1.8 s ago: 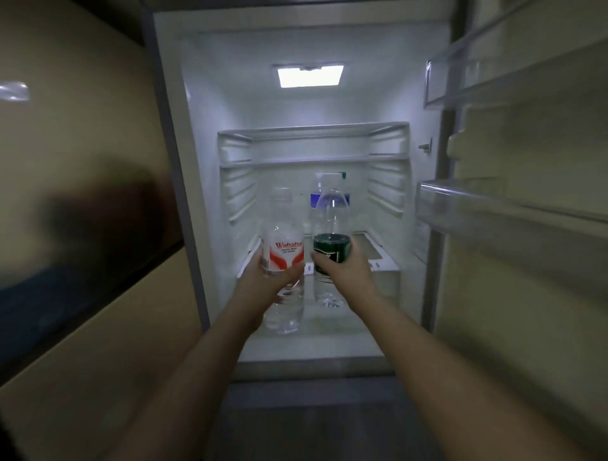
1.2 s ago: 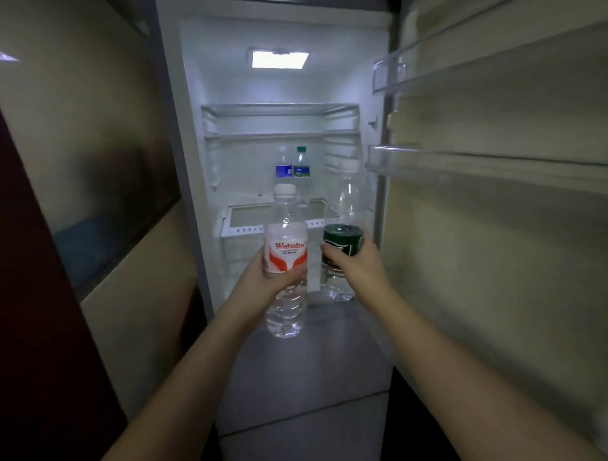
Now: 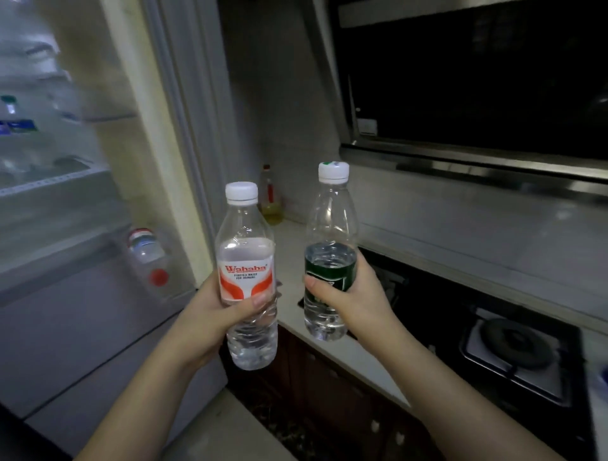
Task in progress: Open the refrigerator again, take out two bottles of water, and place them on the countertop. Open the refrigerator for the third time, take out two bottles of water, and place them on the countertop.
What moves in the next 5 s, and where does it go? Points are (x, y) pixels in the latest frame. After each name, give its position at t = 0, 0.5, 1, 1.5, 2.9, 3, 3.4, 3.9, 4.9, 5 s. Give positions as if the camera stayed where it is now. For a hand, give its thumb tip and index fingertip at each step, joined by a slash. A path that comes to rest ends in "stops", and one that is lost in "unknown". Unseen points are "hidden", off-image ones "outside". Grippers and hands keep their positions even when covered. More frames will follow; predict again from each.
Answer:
water bottle with red and white label: (247, 278) (419, 288) outside outside outside outside outside outside outside outside
water bottle with dark green label: (330, 257) (574, 307) outside outside outside outside outside outside stops
left hand: (272, 299)/(262, 269) (501, 316)/(463, 286) outside outside outside outside outside outside outside outside
right hand: (302, 281)/(321, 249) (525, 321)/(553, 294) outside outside outside outside outside outside outside outside

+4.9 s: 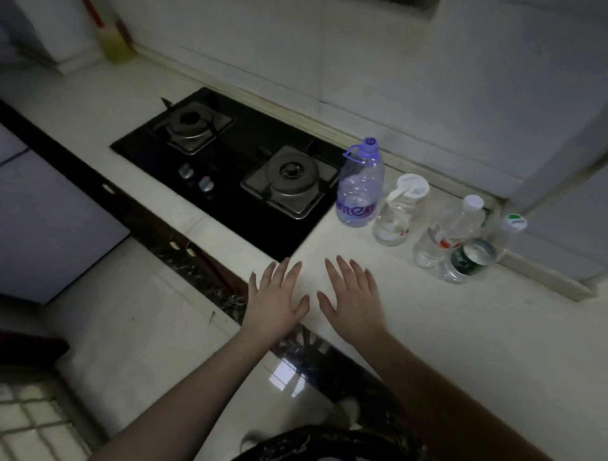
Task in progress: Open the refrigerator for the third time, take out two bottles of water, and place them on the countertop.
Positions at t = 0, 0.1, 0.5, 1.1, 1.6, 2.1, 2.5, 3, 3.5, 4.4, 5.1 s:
left hand: (309, 293)/(297, 258) (279, 300)/(269, 262) (120, 342)/(105, 301) outside outside outside outside outside outside outside outside
right hand: (321, 293)/(331, 264) (292, 297)/(301, 268) (142, 318)/(155, 276) outside outside outside outside outside outside outside outside

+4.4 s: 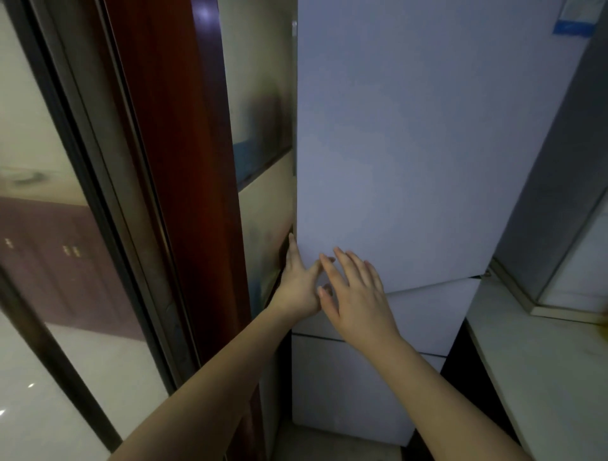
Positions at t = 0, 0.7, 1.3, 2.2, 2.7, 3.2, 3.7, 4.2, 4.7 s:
upper refrigerator door: (418, 133) (436, 154) (505, 180) (597, 187) stops
left hand: (334, 285)/(328, 249) (294, 345)/(304, 303) (338, 355)/(341, 313) (393, 301)/(389, 267) (394, 266)/(385, 236) (381, 232)/(377, 208) (376, 201)/(375, 184) (376, 168)/(372, 159) (392, 135)/(388, 122)
right hand: (324, 288)/(327, 257) (284, 321)/(289, 278) (372, 370)/(399, 328) (411, 305)/(436, 270) (402, 269)/(419, 238) (388, 239)/(406, 213) (382, 206)/(395, 186) (391, 169)/(402, 152) (401, 147)/(414, 130)

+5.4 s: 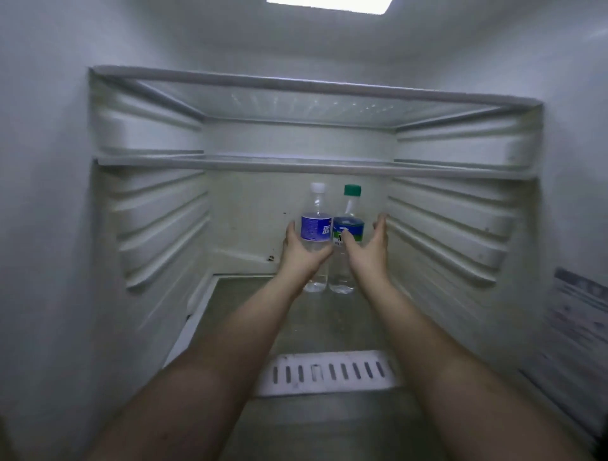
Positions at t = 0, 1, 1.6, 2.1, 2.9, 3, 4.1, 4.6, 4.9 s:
white-capped water bottle with blue label: (315, 237) (310, 241) (306, 264) (303, 307) outside outside hidden hidden hidden
green-capped water bottle with blue and green label: (347, 238) (349, 244) (350, 265) (359, 297) outside outside hidden hidden hidden
left hand: (335, 243)/(291, 220) (330, 237)/(311, 231) (333, 255)/(306, 245) (335, 291)/(314, 278) outside unknown
right hand: (344, 231)/(383, 212) (333, 234)/(348, 235) (332, 249)/(349, 251) (337, 276)/(353, 274) outside outside unknown

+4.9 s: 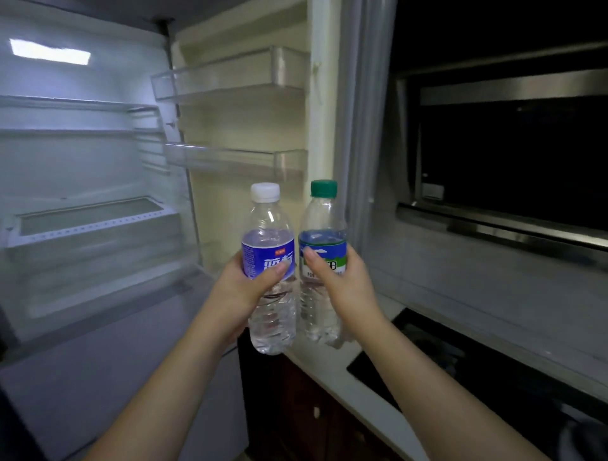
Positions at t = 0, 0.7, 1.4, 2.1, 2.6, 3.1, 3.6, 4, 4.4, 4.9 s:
white-capped water bottle with blue label: (269, 269) outside outside outside outside outside outside outside outside outside
green-capped water bottle with blue and green label: (323, 262) outside outside outside outside outside outside outside outside outside
left hand: (287, 266)/(282, 250) outside outside outside outside outside outside outside outside outside
right hand: (305, 255)/(310, 243) outside unknown

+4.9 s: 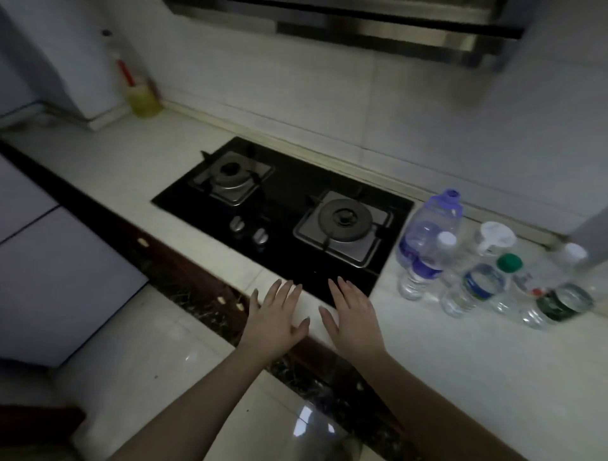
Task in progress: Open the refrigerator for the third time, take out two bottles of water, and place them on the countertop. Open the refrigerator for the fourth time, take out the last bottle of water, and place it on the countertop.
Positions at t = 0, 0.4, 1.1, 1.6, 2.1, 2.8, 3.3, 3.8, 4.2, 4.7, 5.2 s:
left hand: (308, 316)/(297, 282) (153, 352)/(140, 310) outside outside outside outside outside outside outside outside outside
right hand: (322, 305)/(331, 282) (192, 331)/(203, 297) outside outside outside outside outside outside outside outside outside

